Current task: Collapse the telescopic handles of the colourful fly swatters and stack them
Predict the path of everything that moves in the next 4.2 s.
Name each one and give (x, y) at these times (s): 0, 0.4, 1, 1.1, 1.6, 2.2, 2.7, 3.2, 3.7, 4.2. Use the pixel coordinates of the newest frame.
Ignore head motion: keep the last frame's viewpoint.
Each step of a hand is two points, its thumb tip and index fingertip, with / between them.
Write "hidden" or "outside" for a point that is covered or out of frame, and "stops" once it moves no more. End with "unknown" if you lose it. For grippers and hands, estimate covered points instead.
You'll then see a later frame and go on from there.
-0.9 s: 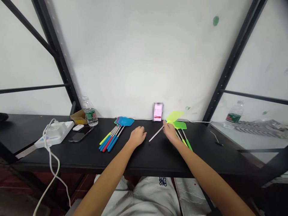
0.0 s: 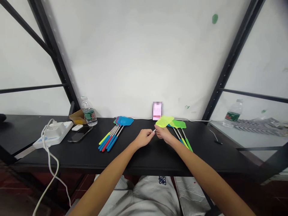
yellow-green fly swatter head: (165, 122) (163, 124) (161, 126) (160, 127) stops
left hand: (155, 133)/(150, 138) (153, 132)/(149, 138) (150, 133)/(147, 138) (150, 133)/(147, 137) (151, 133)/(148, 138) (152, 139)/(150, 141) stops

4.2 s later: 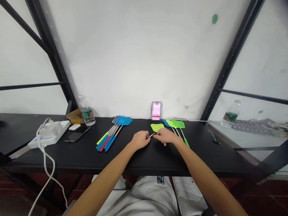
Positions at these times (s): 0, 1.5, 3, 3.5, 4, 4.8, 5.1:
telescopic metal handle with yellow-green grip: (151, 136) (152, 133) (154, 127) (154, 127) (153, 130) (149, 126) (148, 126)
left hand: (149, 139)/(148, 139) (149, 130)/(147, 133) (148, 131)/(147, 134) (148, 131)/(147, 133) (150, 133)/(150, 134) (148, 130)/(148, 131) (147, 130)/(146, 132)
right hand: (154, 137)/(160, 141) (155, 125)/(156, 132) unknown

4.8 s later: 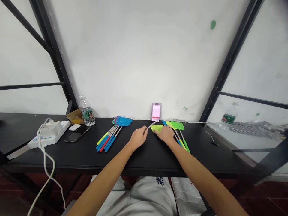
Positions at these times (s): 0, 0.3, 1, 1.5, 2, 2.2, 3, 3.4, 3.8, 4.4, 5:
yellow-green fly swatter head: (157, 128) (157, 126) (166, 119) (170, 115) (170, 116) (169, 117) stops
left hand: (147, 130)/(147, 132) (146, 130)/(146, 132) (147, 130)/(145, 134) (149, 132)/(147, 136) (149, 132)/(147, 136) stops
right hand: (154, 129)/(163, 128) (156, 130)/(162, 128) (162, 122)/(162, 125) (163, 119)/(163, 120) (163, 120)/(164, 121) (163, 120)/(164, 123) (161, 123)/(164, 125) (161, 123)/(165, 125) (160, 123)/(164, 125) (156, 123)/(158, 129) (155, 124)/(156, 130)

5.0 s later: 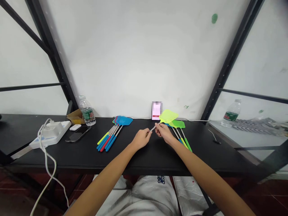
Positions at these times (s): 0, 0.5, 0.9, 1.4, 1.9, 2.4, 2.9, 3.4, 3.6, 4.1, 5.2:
yellow-green fly swatter head: (168, 116) (166, 115) (172, 110) (185, 122) (182, 125) stops
telescopic metal handle with yellow-green grip: (152, 130) (153, 134) (171, 129) (198, 143) (195, 144) stops
blue fly swatter: (125, 122) (125, 122) (125, 122) (125, 122) (125, 121) (126, 122) (128, 123) (139, 117) (143, 116) (157, 122) (157, 123)
left hand: (152, 132)/(150, 137) (151, 127)/(151, 131) (147, 130)/(147, 132) (146, 130)/(146, 132) (128, 129)/(126, 126) (123, 130)/(121, 127) (127, 132)/(126, 130) (135, 126)/(133, 130) (138, 125)/(135, 131) (147, 130)/(142, 136) (147, 131)/(144, 134)
right hand: (155, 123)/(157, 129) (156, 122)/(158, 129) (170, 119)/(171, 125) (189, 132)/(194, 138) (186, 135)/(193, 140) (187, 133)/(193, 139) (189, 132)/(194, 137) (146, 130)/(151, 138) (140, 128)/(143, 135) (148, 122)/(150, 128) unknown

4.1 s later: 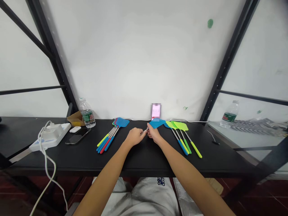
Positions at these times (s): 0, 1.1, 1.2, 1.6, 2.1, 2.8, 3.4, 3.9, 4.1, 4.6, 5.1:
blue fly swatter: (156, 124) (156, 124) (156, 124) (153, 125) (152, 124) (152, 122) (151, 120) (152, 121) (152, 122) (153, 125) (153, 126)

